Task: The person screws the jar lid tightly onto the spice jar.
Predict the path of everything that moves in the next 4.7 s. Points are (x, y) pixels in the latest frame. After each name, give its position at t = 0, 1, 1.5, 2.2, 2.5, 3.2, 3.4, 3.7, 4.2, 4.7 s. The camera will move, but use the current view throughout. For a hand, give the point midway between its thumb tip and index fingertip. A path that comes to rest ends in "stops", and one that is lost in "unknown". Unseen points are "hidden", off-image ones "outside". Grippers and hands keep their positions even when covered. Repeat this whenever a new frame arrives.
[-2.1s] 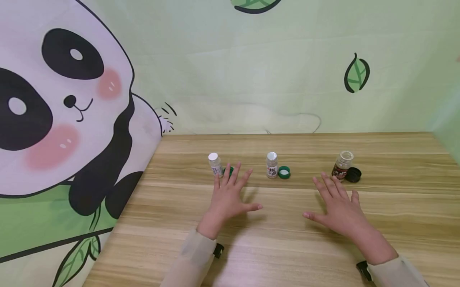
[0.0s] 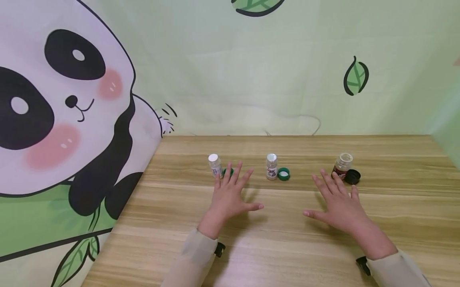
right hand: (299, 189) (305, 190) (309, 191) (323, 191) (332, 191) (345, 186) (348, 185) (350, 182) (351, 177) (350, 175)

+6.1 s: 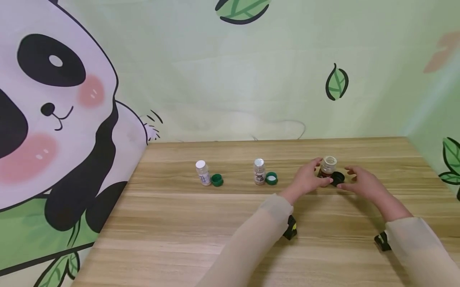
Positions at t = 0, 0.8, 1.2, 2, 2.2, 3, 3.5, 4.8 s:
black jar lid: (337, 179) (338, 178) (337, 178) (338, 178) (338, 178) (343, 173) (346, 169) (346, 162)
right hand: (331, 174) (327, 175) (326, 176) (326, 176) (326, 176) (331, 172) (335, 166) (331, 159)

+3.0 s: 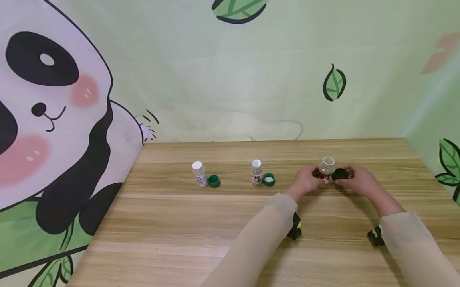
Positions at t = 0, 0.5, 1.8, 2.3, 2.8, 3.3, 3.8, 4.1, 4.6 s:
black jar lid: (340, 175) (343, 170) (344, 163) (343, 162) (338, 158) (335, 158) (333, 158) stops
right hand: (329, 173) (332, 167) (328, 160) (329, 159) (325, 156) (323, 155) (320, 156) (319, 156) (316, 157)

